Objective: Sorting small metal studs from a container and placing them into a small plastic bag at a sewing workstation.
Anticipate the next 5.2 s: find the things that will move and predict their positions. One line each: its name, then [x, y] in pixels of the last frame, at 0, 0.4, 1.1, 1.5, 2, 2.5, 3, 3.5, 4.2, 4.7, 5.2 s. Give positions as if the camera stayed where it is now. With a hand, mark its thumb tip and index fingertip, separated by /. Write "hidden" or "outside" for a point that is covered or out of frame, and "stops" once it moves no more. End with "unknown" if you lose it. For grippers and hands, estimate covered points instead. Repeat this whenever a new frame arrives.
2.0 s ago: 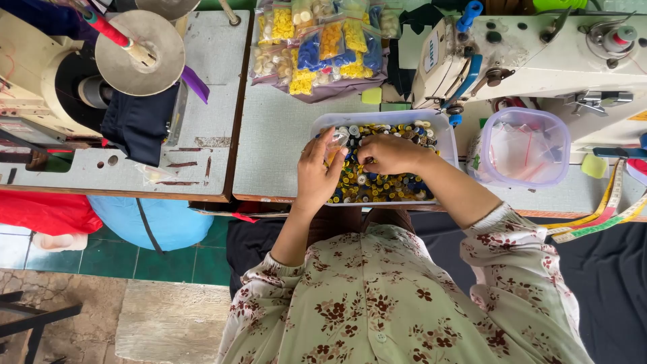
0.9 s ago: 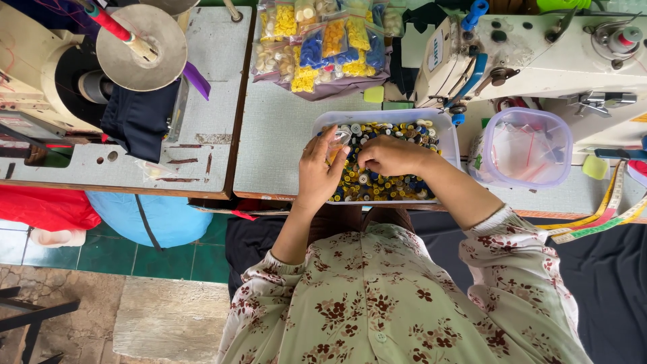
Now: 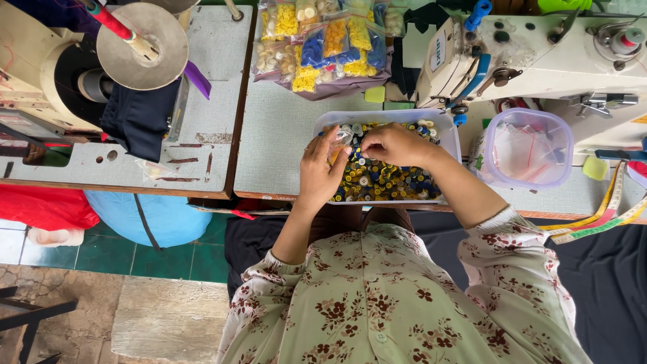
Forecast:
right hand: [363, 150]/[360, 152] [349, 135]/[343, 140] [386, 129]/[366, 132] [369, 139]/[362, 139] [373, 141]/[370, 138] [378, 138]/[375, 140] [370, 141]/[367, 143] [350, 136]/[345, 136] [369, 142]/[364, 142] [371, 141]/[367, 141] [355, 136]/[353, 137]

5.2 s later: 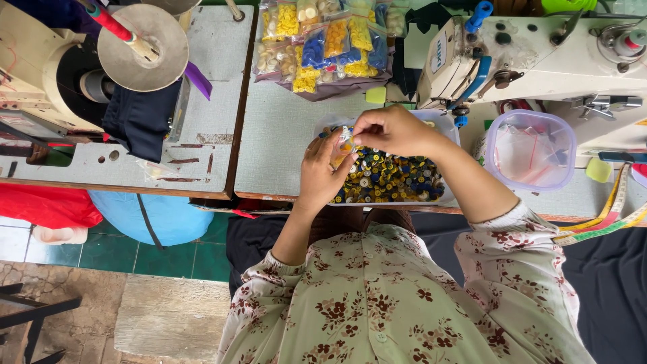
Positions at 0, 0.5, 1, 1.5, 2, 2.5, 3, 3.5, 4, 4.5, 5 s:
right hand: [356, 137]/[355, 138] [382, 157]/[369, 147] [392, 150]/[388, 151] [373, 145]/[375, 147] [365, 149]/[365, 149] [353, 143]/[349, 146] [393, 190]/[390, 195] [374, 137]/[371, 140] [369, 139]/[365, 144] [376, 158]/[371, 157] [372, 162]/[369, 157]

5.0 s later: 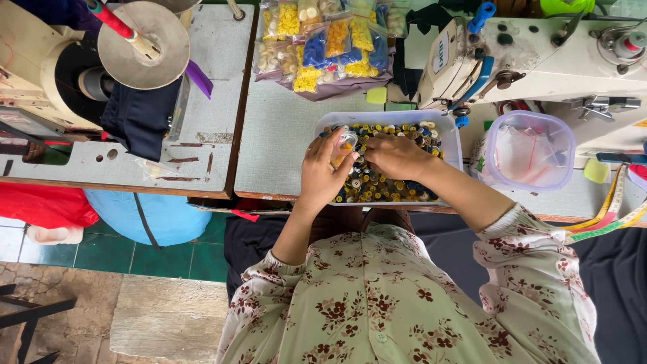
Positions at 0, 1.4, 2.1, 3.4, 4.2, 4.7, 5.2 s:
right hand: [371, 162]/[368, 157] [378, 138]/[375, 140] [385, 143]/[373, 138] [379, 164]/[375, 163] [355, 138]/[345, 136] [390, 158]/[382, 139] [412, 173]/[406, 171]

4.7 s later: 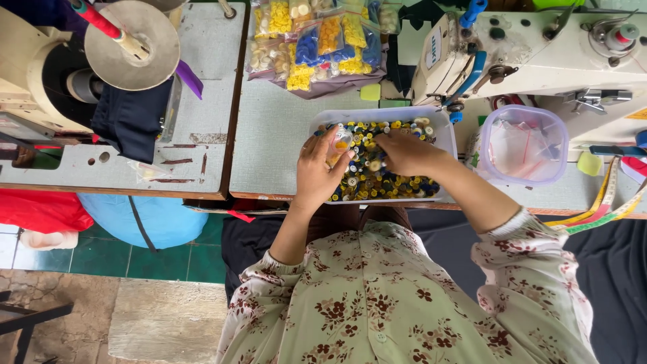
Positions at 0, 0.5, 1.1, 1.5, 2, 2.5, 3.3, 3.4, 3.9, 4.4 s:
right hand: [385, 157]/[377, 138] [408, 171]/[401, 170] [385, 139]/[380, 135] [390, 139]/[390, 141] [384, 146]/[383, 144] [389, 148]/[388, 148] [382, 132]/[381, 138] [385, 137]/[384, 141] [379, 147]/[377, 151] [368, 177]/[365, 174]

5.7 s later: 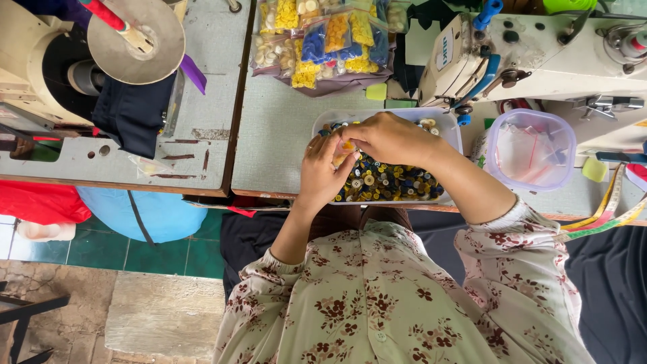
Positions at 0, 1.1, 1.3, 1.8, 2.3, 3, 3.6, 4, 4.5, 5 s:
small clear zip bag of orange buttons: [345, 148] [345, 146] [353, 143] [353, 156] [359, 159] [360, 136] [359, 79] [341, 21] [340, 33] [335, 30]
left hand: [358, 153]/[345, 132] [339, 142]/[331, 109] [352, 148]/[343, 112] [350, 145]/[357, 141] [350, 151]/[350, 152] [344, 141]/[338, 126] [347, 147]/[342, 127] [355, 152]/[352, 137] [351, 154]/[348, 136] [338, 149]/[335, 129]
right hand: [354, 140]/[352, 150] [372, 149]/[366, 142] [356, 148]/[356, 146] [363, 142]/[363, 137] [362, 149]/[363, 150] [363, 156]/[355, 146] [364, 96]/[367, 88] [340, 37]/[349, 25] [348, 73]/[348, 32] [329, 177]/[321, 161]

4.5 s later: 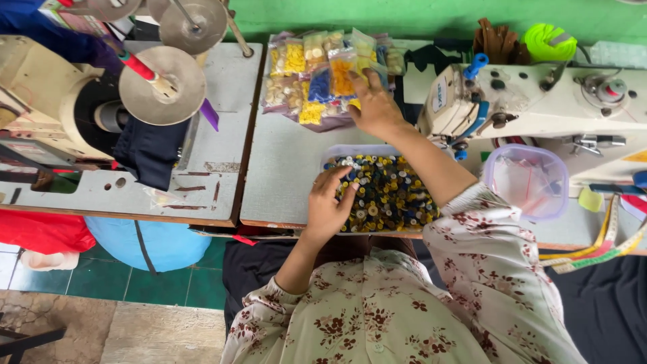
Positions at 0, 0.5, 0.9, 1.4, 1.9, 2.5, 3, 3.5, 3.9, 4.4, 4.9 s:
small empty clear zip bag: hidden hidden hidden hidden hidden [511, 165] [499, 174] [363, 185] [361, 187] [359, 185] [356, 181]
left hand: [355, 183]/[351, 166] [343, 178]/[339, 160] [343, 178]/[339, 163] [350, 182]/[344, 168] [344, 197]/[342, 181] [346, 200]/[342, 182] [369, 213]/[363, 183] [343, 183]/[341, 184] [358, 186]/[347, 195] [347, 180]/[351, 179] [365, 201]/[361, 161]
right hand: [350, 107]/[350, 72] [334, 204]/[326, 189] [381, 196]/[372, 181] [523, 175]/[517, 164] [507, 190]/[498, 176] [525, 173]/[520, 169] [512, 182]/[504, 182] [386, 169]/[391, 157] [364, 180]/[359, 169] [372, 188]/[368, 178] [358, 184]/[359, 180]

